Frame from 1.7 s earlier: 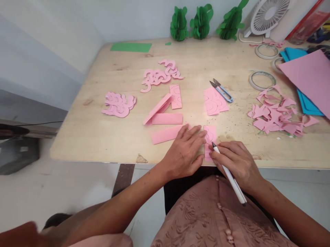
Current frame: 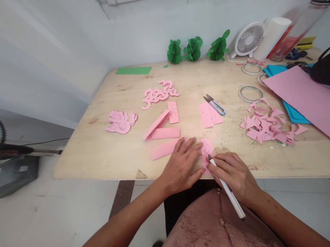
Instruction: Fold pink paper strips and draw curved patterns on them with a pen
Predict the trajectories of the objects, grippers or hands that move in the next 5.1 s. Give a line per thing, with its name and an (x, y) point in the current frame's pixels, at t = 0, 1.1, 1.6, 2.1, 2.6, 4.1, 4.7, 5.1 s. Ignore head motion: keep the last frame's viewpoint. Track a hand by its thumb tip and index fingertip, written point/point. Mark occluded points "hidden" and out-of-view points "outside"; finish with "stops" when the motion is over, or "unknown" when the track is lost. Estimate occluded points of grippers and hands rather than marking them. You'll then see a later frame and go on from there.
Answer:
white pen: (226, 187) (226, 189) (226, 188) (226, 187) (226, 186) (227, 138) (226, 138) (228, 141)
right hand: (214, 171)/(205, 167) (214, 173)/(205, 168) (213, 171)/(206, 168) (214, 171)/(205, 166) (214, 170)/(206, 167) (206, 137)/(206, 139) stops

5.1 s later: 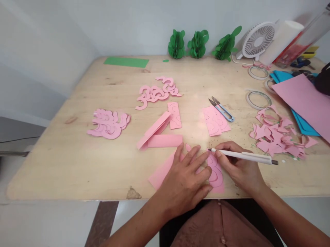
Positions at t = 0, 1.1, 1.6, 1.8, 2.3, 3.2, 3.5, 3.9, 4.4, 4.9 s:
white pen: (243, 156) (247, 154) (242, 154) (242, 155) (243, 160) (248, 166) (249, 169) (249, 169) (251, 171) (256, 178)
right hand: (217, 152)/(215, 153) (218, 150)/(217, 150) (216, 151)/(214, 152) (216, 151)/(214, 152) (218, 153)/(216, 154) (222, 158)/(219, 158) (222, 160)/(220, 160) (222, 160)/(220, 160) (224, 162)/(222, 161) (228, 165)/(226, 165)

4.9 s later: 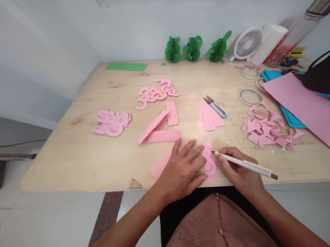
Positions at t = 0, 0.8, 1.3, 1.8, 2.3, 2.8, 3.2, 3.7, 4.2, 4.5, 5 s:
white pen: (244, 164) (245, 168) (245, 171) (245, 173) (243, 165) (245, 163) (244, 163) (246, 167) (249, 170) (251, 172) (254, 178)
right hand: (220, 155)/(218, 155) (220, 157)/(218, 158) (221, 160)/(219, 161) (219, 163)/(217, 164) (219, 160)/(216, 162) (218, 159)/(217, 161) (218, 160)/(217, 161) (220, 161)/(217, 162) (222, 163)/(220, 165) (223, 164)/(221, 166) (225, 168)/(224, 169)

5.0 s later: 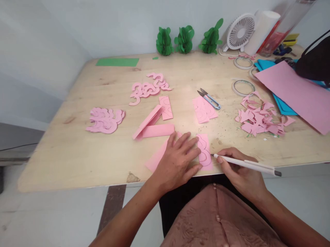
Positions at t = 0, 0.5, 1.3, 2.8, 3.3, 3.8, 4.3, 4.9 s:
white pen: (245, 164) (253, 169) (239, 184) (247, 182) (239, 179) (237, 180) (238, 181) (243, 181)
right hand: (219, 157)/(217, 158) (222, 160)/(220, 162) (218, 168)/(209, 162) (219, 167)/(213, 163) (212, 171)/(209, 171) (210, 170)/(208, 172) (212, 170)/(208, 171) (216, 170)/(213, 172)

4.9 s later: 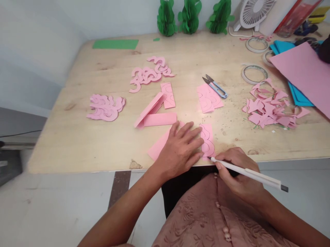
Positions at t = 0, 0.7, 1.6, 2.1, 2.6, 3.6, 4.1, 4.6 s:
white pen: (247, 173) (251, 171) (254, 169) (254, 167) (253, 167) (251, 163) stops
right hand: (219, 161)/(216, 163) (221, 160)/(220, 161) (226, 158)/(223, 159) (226, 156)/(224, 157) (225, 155)/(223, 157) (225, 151)/(223, 153) stops

